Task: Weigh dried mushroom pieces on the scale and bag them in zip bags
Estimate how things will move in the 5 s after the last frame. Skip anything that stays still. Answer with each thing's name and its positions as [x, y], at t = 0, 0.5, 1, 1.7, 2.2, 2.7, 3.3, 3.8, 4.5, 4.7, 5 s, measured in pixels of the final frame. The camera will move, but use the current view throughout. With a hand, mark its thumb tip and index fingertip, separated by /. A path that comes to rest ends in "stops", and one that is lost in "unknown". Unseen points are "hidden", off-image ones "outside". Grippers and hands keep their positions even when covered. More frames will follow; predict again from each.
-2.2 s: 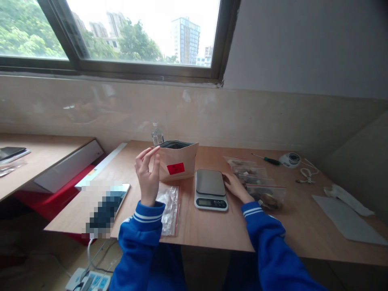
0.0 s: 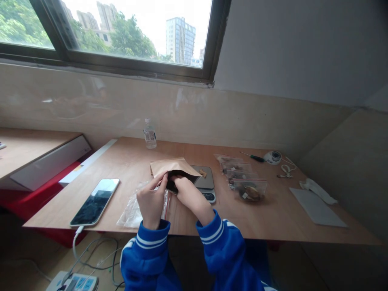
dried mushroom pieces: [203, 173] [204, 177] [192, 180] [194, 179] [201, 176] stops
left hand: [166, 177]/[165, 172] [164, 167]/[164, 166] [163, 167]/[163, 166] [163, 167]/[163, 166] [165, 175]/[165, 171] [163, 183]/[164, 176] [161, 182]/[161, 175] [159, 178]/[158, 171] stops
right hand: [178, 185]/[167, 179] [206, 182]/[202, 172] [196, 179]/[188, 169] [198, 182]/[193, 174] [175, 183]/[166, 184] unknown

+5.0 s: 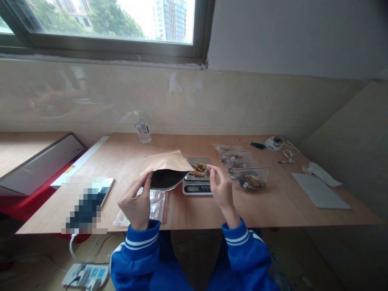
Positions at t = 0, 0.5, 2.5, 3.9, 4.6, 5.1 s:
left hand: [151, 177]/[150, 170] [150, 178]/[149, 171] [155, 181]/[155, 175] [153, 178]/[153, 172] [149, 175]/[149, 170] [155, 184]/[154, 177]
right hand: [211, 172]/[205, 168] [215, 179]/[205, 176] [148, 169]/[147, 164] [203, 184]/[202, 177] [195, 179]/[189, 173] [156, 177]/[151, 175]

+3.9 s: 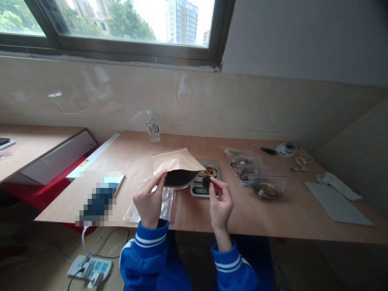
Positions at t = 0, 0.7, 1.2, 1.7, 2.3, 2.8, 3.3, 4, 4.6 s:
brown paper pouch with red label: [176, 165] [176, 166] [176, 166] [177, 166] [178, 166] [179, 166] [175, 169] [174, 168] [170, 149]
left hand: [165, 177]/[165, 171] [161, 174]/[161, 168] [166, 183]/[165, 176] [167, 183]/[166, 176] [168, 179]/[167, 172] [170, 178]/[169, 172] [165, 183]/[165, 178] [164, 181]/[165, 176] [157, 131]/[157, 132]
right hand: [213, 186]/[212, 179] [205, 181]/[199, 174] [165, 177]/[160, 174] unknown

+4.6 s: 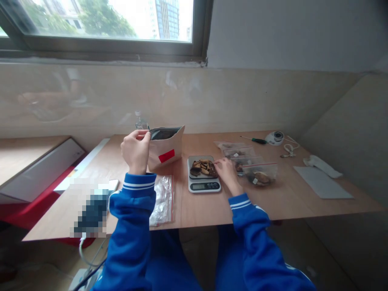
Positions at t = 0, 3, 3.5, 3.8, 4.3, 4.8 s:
brown paper pouch with red label: [164, 149] [169, 168] [170, 166] [168, 164] [163, 149] [163, 149]
left hand: [149, 132]/[148, 133] [165, 183]/[164, 184] [163, 180]/[161, 180] [154, 164]/[153, 166] [143, 137]/[126, 133] [134, 155]/[126, 151]

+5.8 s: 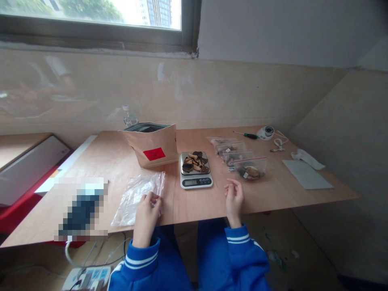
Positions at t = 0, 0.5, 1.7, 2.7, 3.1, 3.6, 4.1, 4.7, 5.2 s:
dried mushroom pieces: [195, 163] [195, 163] [195, 163] [195, 163] [195, 163] [195, 163] [193, 163] [192, 163] [188, 176]
clear zip bag: [154, 188] [162, 178] [171, 178] [177, 181] [174, 182] [176, 186] [174, 186] [174, 185] [175, 181]
left hand: [160, 197]/[159, 200] [167, 198]/[167, 199] [177, 197]/[177, 199] [173, 187]/[173, 194] [175, 193]/[175, 199] [171, 194]/[170, 200] [170, 193]/[169, 199] [171, 193]/[170, 199] [178, 191]/[177, 196]
right hand: [230, 183]/[227, 181] [169, 193]/[169, 196] [184, 190]/[183, 195] [206, 168]/[202, 165] [182, 178]/[181, 174] [196, 166]/[198, 156] [199, 167]/[199, 162] [199, 165]/[198, 163] [178, 178]/[180, 175]

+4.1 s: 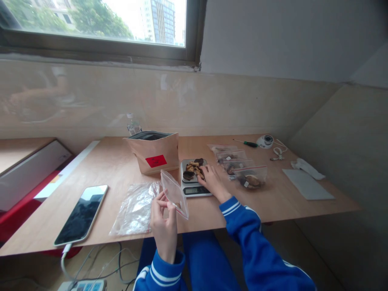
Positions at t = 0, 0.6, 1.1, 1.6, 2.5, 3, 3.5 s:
dried mushroom pieces: [194, 171] [193, 171] [189, 186] [191, 172] [197, 169] [178, 196] [180, 193]
left hand: [170, 202]/[170, 209] [172, 202]/[170, 208] [179, 200]/[178, 206] [166, 204]/[167, 207] [170, 198]/[172, 203] [172, 198]/[174, 203] [168, 195]/[169, 198]
right hand: [200, 175]/[200, 170] [199, 173]/[199, 171] [179, 186]/[181, 183] [188, 173]/[193, 165] [193, 169]/[193, 166] [175, 184]/[171, 177] [189, 165]/[191, 158]

